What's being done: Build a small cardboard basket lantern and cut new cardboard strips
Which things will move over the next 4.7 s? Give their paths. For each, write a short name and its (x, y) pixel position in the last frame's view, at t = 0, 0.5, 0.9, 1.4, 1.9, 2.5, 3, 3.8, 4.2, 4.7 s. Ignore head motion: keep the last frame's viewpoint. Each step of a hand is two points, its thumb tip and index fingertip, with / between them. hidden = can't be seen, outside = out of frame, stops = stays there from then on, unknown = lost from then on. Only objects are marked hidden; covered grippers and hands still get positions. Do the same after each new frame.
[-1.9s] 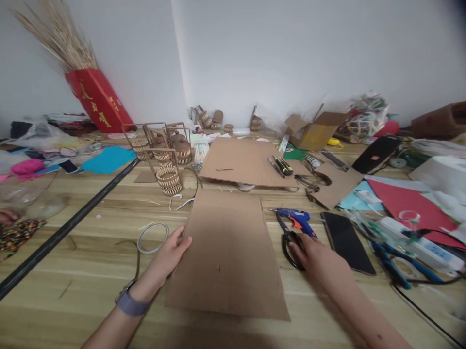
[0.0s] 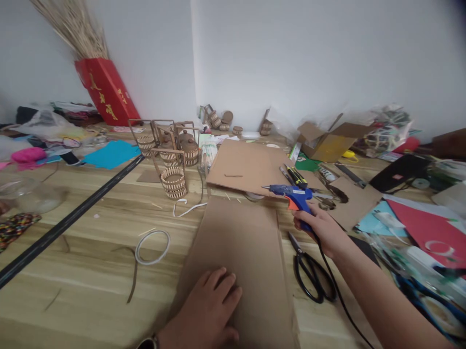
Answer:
blue hot glue gun: (295, 197) (303, 220) (320, 225) (330, 232) (311, 230) (308, 234) stops
left hand: (241, 343)/(243, 292) (247, 232)/(246, 222) (251, 220)/(249, 227) (228, 230)/(216, 236) (228, 238)/(231, 243) (239, 238)/(232, 244) (241, 237)/(233, 244) (238, 264)/(244, 268) (243, 278)/(248, 269) (243, 288)/(241, 305)
right hand: (291, 211)/(295, 212) (301, 239)/(301, 237) (314, 242)/(314, 242) (323, 243)/(327, 248) (306, 236)/(309, 243) (261, 245)/(251, 238) (248, 242)/(245, 242) (258, 256)/(260, 273) (243, 271)/(248, 281) (236, 293)/(251, 293)

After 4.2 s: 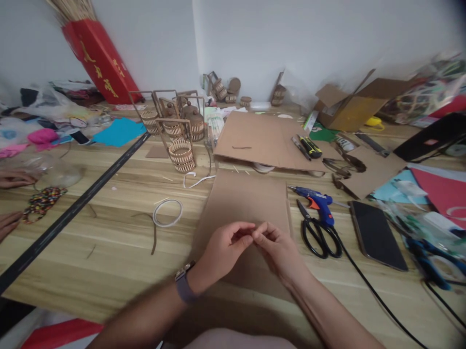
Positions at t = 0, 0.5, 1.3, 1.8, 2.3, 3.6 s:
narrow cardboard sheet: (249, 223) (249, 223) (249, 223) (249, 223) (249, 223) (255, 203)
left hand: (253, 237)/(257, 230) (252, 244)/(251, 257) (156, 234)/(152, 242) unknown
right hand: (253, 230)/(257, 240) (246, 248)/(260, 249) (274, 215)/(265, 221) (320, 189)/(321, 201) (305, 189)/(303, 192) (301, 262)/(277, 238)

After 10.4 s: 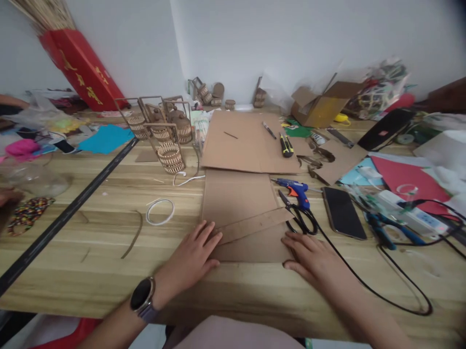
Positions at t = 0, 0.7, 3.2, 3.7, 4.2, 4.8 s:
straight cardboard strip: (253, 225) (244, 212) (240, 239) (250, 237) (249, 238) (246, 235)
left hand: (216, 260)/(221, 235) (212, 238)/(212, 238) (224, 270)/(231, 260) (215, 247)/(223, 239) (210, 239)/(218, 235) (203, 236)/(213, 232)
right hand: (282, 257)/(279, 240) (283, 240)/(278, 234) (287, 244)/(279, 233) (289, 244)/(279, 233) (294, 244)/(283, 235) (296, 244)/(281, 234)

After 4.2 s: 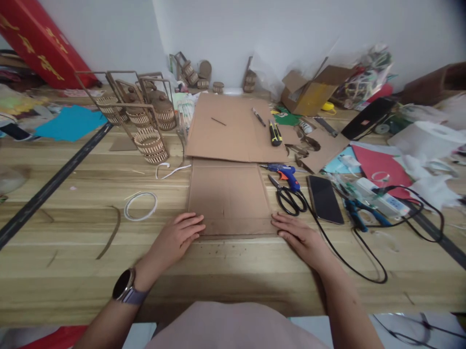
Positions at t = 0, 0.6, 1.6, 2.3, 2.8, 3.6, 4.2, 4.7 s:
straight cardboard strip: (237, 228) (234, 225) (234, 225) (234, 224) (234, 224) (239, 227) (242, 226) (246, 226)
left hand: (197, 232)/(205, 227) (189, 230)/(200, 225) (189, 231)/(199, 226) (189, 231)/(198, 228) (189, 232)/(199, 231) (218, 223)/(237, 223) stops
right hand: (280, 231)/(270, 223) (281, 231)/(268, 222) (278, 231)/(265, 220) (275, 230)/(266, 221) (275, 230)/(266, 221) (276, 231)/(267, 222) (289, 189)/(289, 193) (285, 194)/(290, 211)

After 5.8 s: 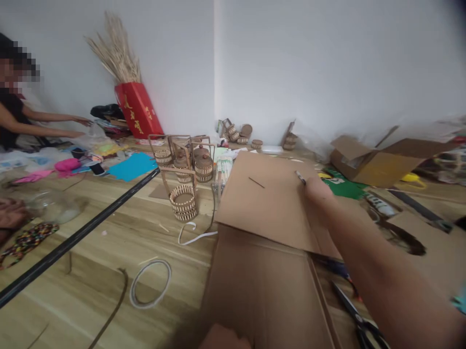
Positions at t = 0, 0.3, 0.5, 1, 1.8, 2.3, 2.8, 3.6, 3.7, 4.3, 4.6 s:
black and clear pen: (300, 178) (298, 176) (385, 266) outside outside outside outside outside outside outside outside

